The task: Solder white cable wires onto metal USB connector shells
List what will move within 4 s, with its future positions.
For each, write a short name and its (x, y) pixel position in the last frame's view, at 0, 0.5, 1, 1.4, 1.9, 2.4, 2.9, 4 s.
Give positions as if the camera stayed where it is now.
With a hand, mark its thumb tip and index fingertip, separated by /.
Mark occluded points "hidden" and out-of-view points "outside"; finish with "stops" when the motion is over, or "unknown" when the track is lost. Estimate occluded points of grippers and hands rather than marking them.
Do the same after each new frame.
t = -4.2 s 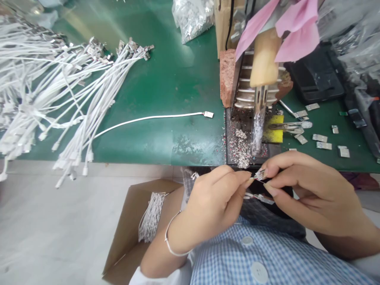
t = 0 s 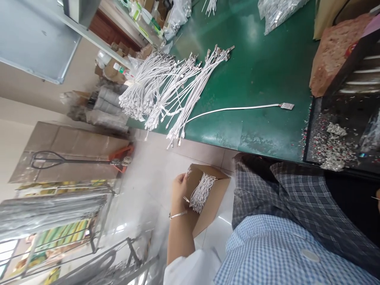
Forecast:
single white USB cable: (232, 108) (232, 108) (229, 105) (233, 106) (256, 148) (253, 144) (252, 141) (253, 140)
thin solder wire: hidden hidden (366, 196) (374, 195) (372, 195) (357, 179) (364, 171) (360, 168)
left hand: (189, 172)/(186, 171) (197, 156)/(199, 159) (238, 110)/(238, 105) (264, 112)/(259, 116) (308, 177)/(319, 179) (315, 169)/(321, 170) (317, 164)/(323, 165) (315, 161)/(327, 160)

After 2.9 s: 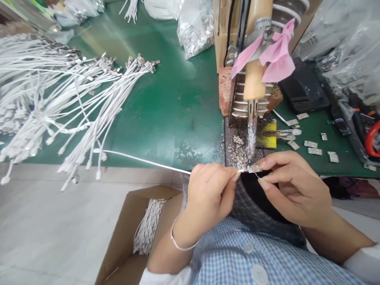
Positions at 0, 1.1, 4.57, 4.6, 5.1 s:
handful of white USB cables: hidden hidden (101, 112) (101, 110) outside
thin solder wire: (257, 177) (255, 175) (250, 202) stops
left hand: (234, 176)/(238, 177) (232, 175)/(238, 174) (98, 130)/(96, 132) (96, 130)/(96, 132) outside
right hand: (264, 179)/(265, 185) (263, 179)/(264, 184) (259, 201)/(261, 209) stops

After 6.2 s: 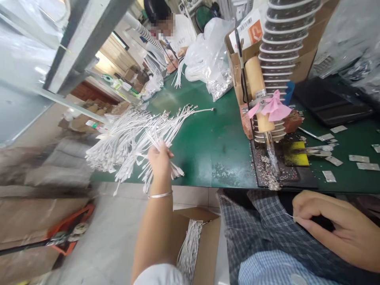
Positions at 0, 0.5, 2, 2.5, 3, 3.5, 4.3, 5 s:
handful of white USB cables: (158, 147) (195, 178) (238, 215) (256, 224) (254, 219) (254, 199) (254, 192) (255, 194)
thin solder wire: (290, 215) hidden hidden (292, 217) (291, 205) (291, 195) (289, 184) (288, 187)
left hand: (164, 139)/(165, 147) (194, 169)/(200, 175) (249, 211)/(259, 218) (278, 226)/(279, 235) (277, 217)/(277, 227) (274, 194)/(273, 201) (275, 186)/(270, 192) (276, 188)/(270, 199)
right hand: (300, 219)/(303, 225) (291, 248)/(294, 252) (338, 245)/(356, 270) (297, 221)/(294, 220) (293, 216)/(292, 217) (301, 199)/(305, 205) (297, 189)/(301, 194) (297, 192)/(299, 196)

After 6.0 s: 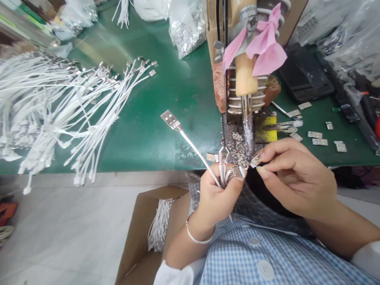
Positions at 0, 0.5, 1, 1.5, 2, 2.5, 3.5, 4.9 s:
handful of white USB cables: (221, 180) (221, 182) (222, 185) (209, 195) (195, 196) (202, 193) (201, 196) (206, 192)
red-handled scissors: outside outside outside outside (313, 189) (266, 232) (244, 216) (243, 212)
thin solder wire: (255, 166) (254, 168) (256, 168) (281, 179) hidden hidden hidden hidden
left hand: (245, 171)/(239, 182) (244, 174)/(238, 181) (244, 178)/(240, 187) (230, 195)/(226, 198) (216, 196)/(210, 207) (215, 189)/(214, 192) (216, 189)/(216, 190) (219, 185)/(220, 185)
right hand: (261, 170)/(265, 176) (259, 173)/(264, 178) (261, 171)/(266, 177) (289, 179)/(293, 185) unknown

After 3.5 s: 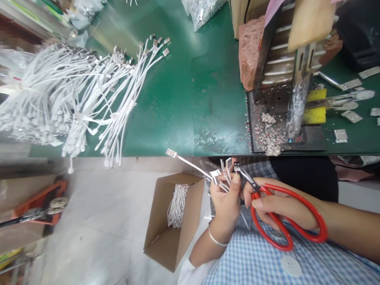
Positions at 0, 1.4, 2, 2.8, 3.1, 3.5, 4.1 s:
handful of white USB cables: (221, 181) (226, 177) (227, 176) (227, 178) stops
red-handled scissors: (276, 204) (275, 199) (269, 193) (273, 201) (274, 203) (276, 204) (271, 204)
left hand: (237, 175)/(237, 177) (241, 171)/(241, 171) (244, 168)/(242, 167) (244, 172)/(242, 172) (244, 171)/(243, 170) (243, 170)/(246, 173) (247, 171)/(243, 175)
right hand: (248, 205)/(248, 205) (246, 199)/(247, 201) (243, 187)/(249, 194) (242, 193)/(248, 200) (244, 197)/(248, 203) (244, 194)/(250, 204) (242, 192)/(248, 203)

